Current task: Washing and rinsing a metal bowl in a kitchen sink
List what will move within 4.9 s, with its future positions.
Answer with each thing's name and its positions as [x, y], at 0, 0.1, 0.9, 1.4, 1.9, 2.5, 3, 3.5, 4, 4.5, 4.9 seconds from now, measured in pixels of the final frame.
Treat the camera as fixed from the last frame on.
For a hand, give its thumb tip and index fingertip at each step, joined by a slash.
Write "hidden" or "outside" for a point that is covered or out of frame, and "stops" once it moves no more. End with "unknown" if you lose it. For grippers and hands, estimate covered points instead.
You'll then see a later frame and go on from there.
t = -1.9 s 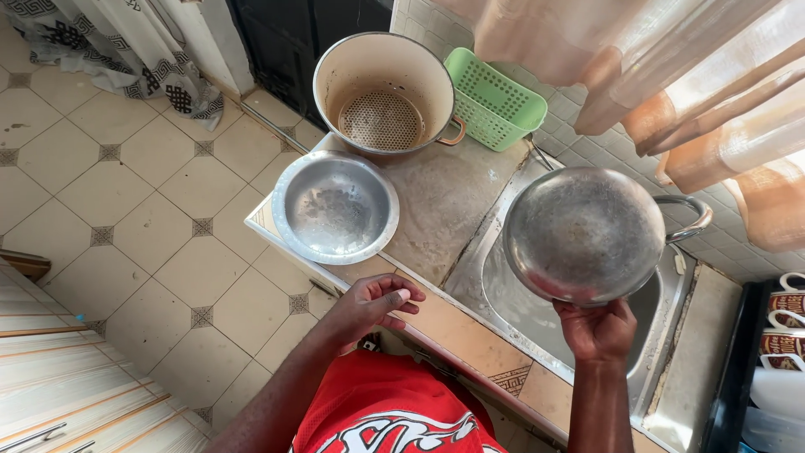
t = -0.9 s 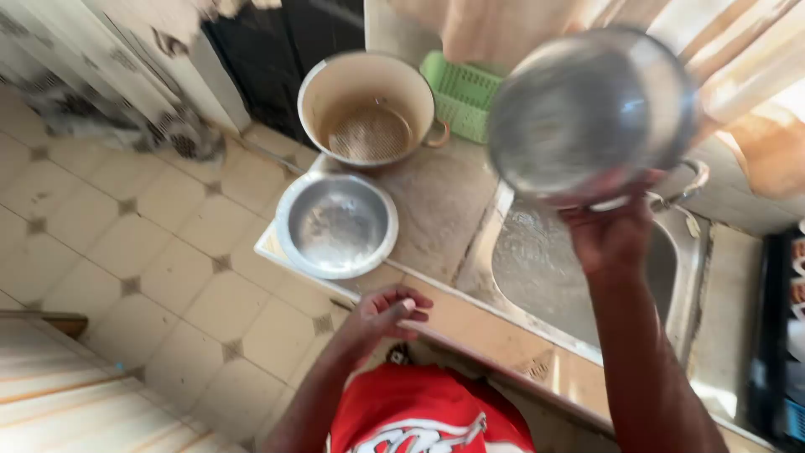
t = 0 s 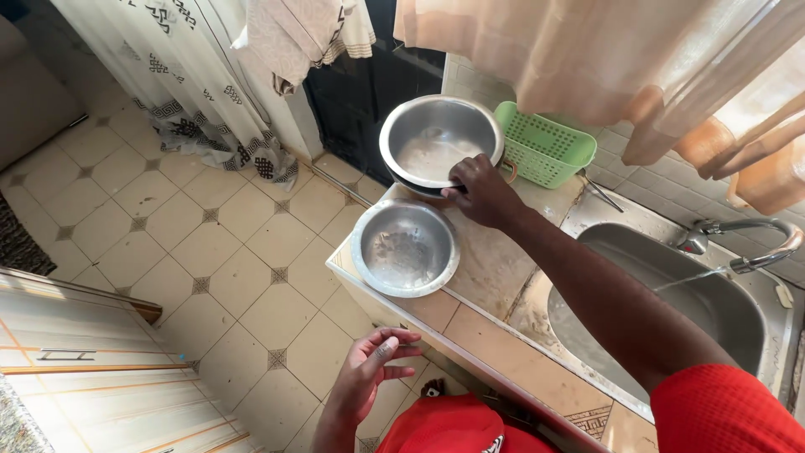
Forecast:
large metal bowl: [441, 142] [442, 145] [476, 143] stops
small metal bowl: [405, 248] [405, 248] [557, 274] [696, 303] [653, 283] [644, 293] [651, 286] [661, 296] [673, 307] [678, 311] [700, 298]
left hand: [398, 339]/[414, 338] [399, 335]/[414, 333] [474, 331]/[481, 339] [601, 319]/[605, 323] [609, 323]/[614, 327] [590, 317]/[595, 320] [602, 319]/[606, 323] [620, 334]/[624, 336] [651, 345]/[652, 347] [643, 342]/[648, 341] [630, 339]/[633, 338]
right hand: [445, 193]/[456, 185] [448, 198]/[452, 187] [581, 293]/[569, 281] [712, 334]/[711, 325] [669, 313]/[672, 280] [671, 315]/[672, 287] [681, 318]/[669, 290] [688, 323]/[674, 314] [698, 335]/[700, 326] [696, 333]/[723, 320] [723, 327]/[735, 301]

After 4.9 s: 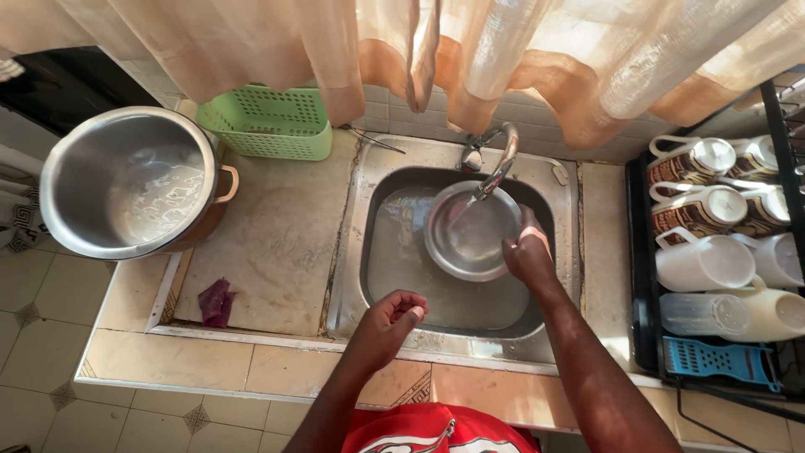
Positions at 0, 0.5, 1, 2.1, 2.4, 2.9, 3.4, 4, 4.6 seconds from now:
small metal bowl: [474, 230] [455, 229] [443, 250] [450, 231] [451, 219] [464, 231] [454, 233] [457, 228] [457, 236]
left hand: [417, 311]/[425, 303] [405, 314]/[414, 309] [396, 314]/[405, 307] [457, 231]/[452, 248] [446, 199]/[456, 213] [459, 205]/[476, 209] [454, 193]/[468, 209] [457, 189]/[467, 208] [454, 198]/[469, 216]
right hand: [513, 238]/[518, 207] [496, 233]/[490, 201] [467, 242]/[462, 222] [460, 196]/[463, 198] [457, 195]/[460, 180] [459, 210]/[466, 218] [452, 216]/[460, 207] [450, 221]/[458, 198] [455, 234]/[461, 218]

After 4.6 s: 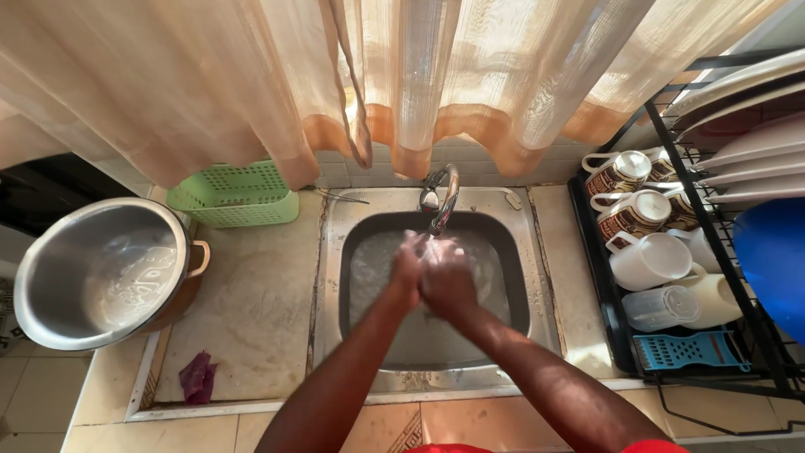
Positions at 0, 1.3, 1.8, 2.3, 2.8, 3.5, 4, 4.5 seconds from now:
small metal bowl: [428, 273] [411, 272] [420, 271] [420, 251] [423, 258] [434, 268] [442, 266] [432, 270]
left hand: [418, 238]/[435, 253] [394, 230]/[414, 250] [380, 243]/[398, 253] [376, 234]/[397, 240] [398, 247]/[413, 266] [391, 244]/[412, 262] [410, 243]/[424, 251] [427, 242]/[433, 234]
right hand: [426, 272]/[429, 256] [404, 273]/[401, 249] [430, 229]/[429, 238] [454, 243]/[457, 227] [422, 243]/[434, 222] [467, 247]/[458, 245] [466, 240]/[455, 245] [422, 247]/[424, 260]

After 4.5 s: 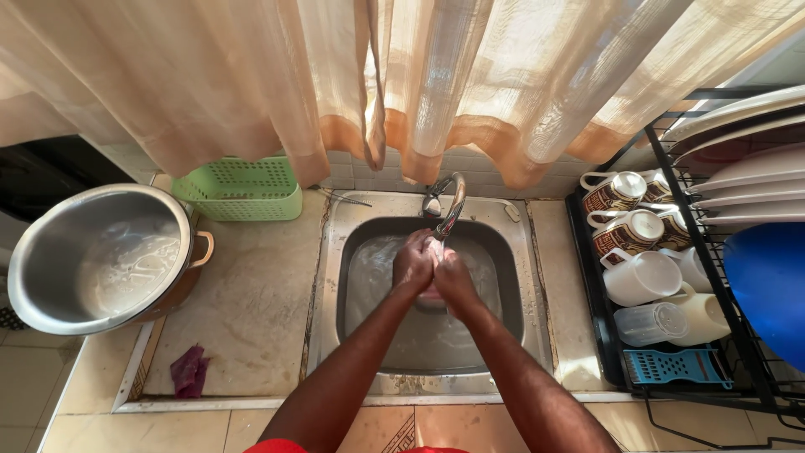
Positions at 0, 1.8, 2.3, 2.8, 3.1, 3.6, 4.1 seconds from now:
left hand: [428, 245]/[434, 237] [405, 255]/[427, 230] [398, 259]/[420, 232] [402, 264]/[422, 238] [398, 273]/[396, 239] [399, 289]/[396, 251] [400, 279]/[396, 248]
right hand: [425, 248]/[425, 261] [439, 295]/[435, 294] [434, 293]/[429, 290] [434, 304]/[427, 304] [400, 309]/[409, 311] [414, 300]/[403, 284] [412, 300]/[409, 290]

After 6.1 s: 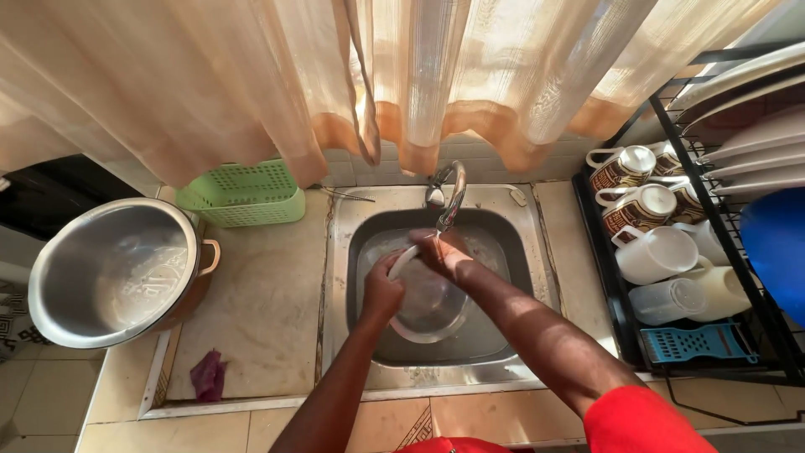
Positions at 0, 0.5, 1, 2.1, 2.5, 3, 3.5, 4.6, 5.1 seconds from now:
small metal bowl: [426, 296] [432, 286] [443, 294] [441, 295] [435, 280] [409, 253] [450, 242] [421, 258] [402, 243]
left hand: [397, 283]/[404, 253] [404, 282]/[409, 248] [410, 290]/[416, 264] [413, 284]/[417, 258] [402, 282]/[402, 256] [382, 268]/[372, 251] [397, 256]/[397, 246] [368, 283]/[367, 275] [396, 271]/[391, 251]
right hand: [433, 237]/[429, 224] [433, 232]/[415, 244] [422, 256]/[439, 251] [435, 251]/[440, 246] [443, 252]/[451, 243] [439, 273]/[443, 236] [469, 251]/[485, 223] [442, 241]/[443, 231] [420, 230]/[414, 235]

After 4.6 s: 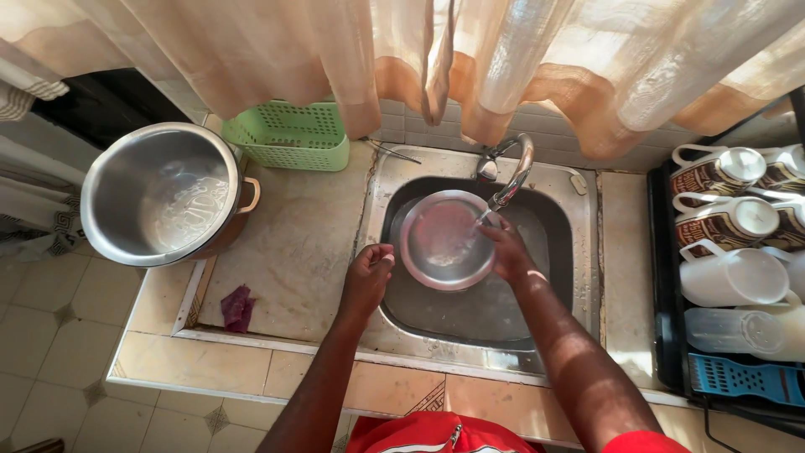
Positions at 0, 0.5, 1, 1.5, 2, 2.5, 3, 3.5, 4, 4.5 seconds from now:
small metal bowl: [449, 239] [432, 222] [461, 230] [468, 237] [496, 239] [541, 259] [452, 278] [350, 228] [186, 176] [167, 201]
left hand: [391, 259]/[392, 250] [422, 253]/[420, 231] [451, 220]/[450, 243] [426, 216]/[437, 237] [458, 204]/[471, 216] [508, 210]/[510, 220] [413, 244]/[414, 248] [310, 215]/[321, 205] [173, 212]/[177, 202] [202, 224]/[205, 221]
right hand: [475, 225]/[477, 214] [454, 209]/[446, 213] [478, 210]/[479, 210] [492, 199]/[481, 200] [536, 235]/[539, 217] [583, 246]/[550, 234] unknown

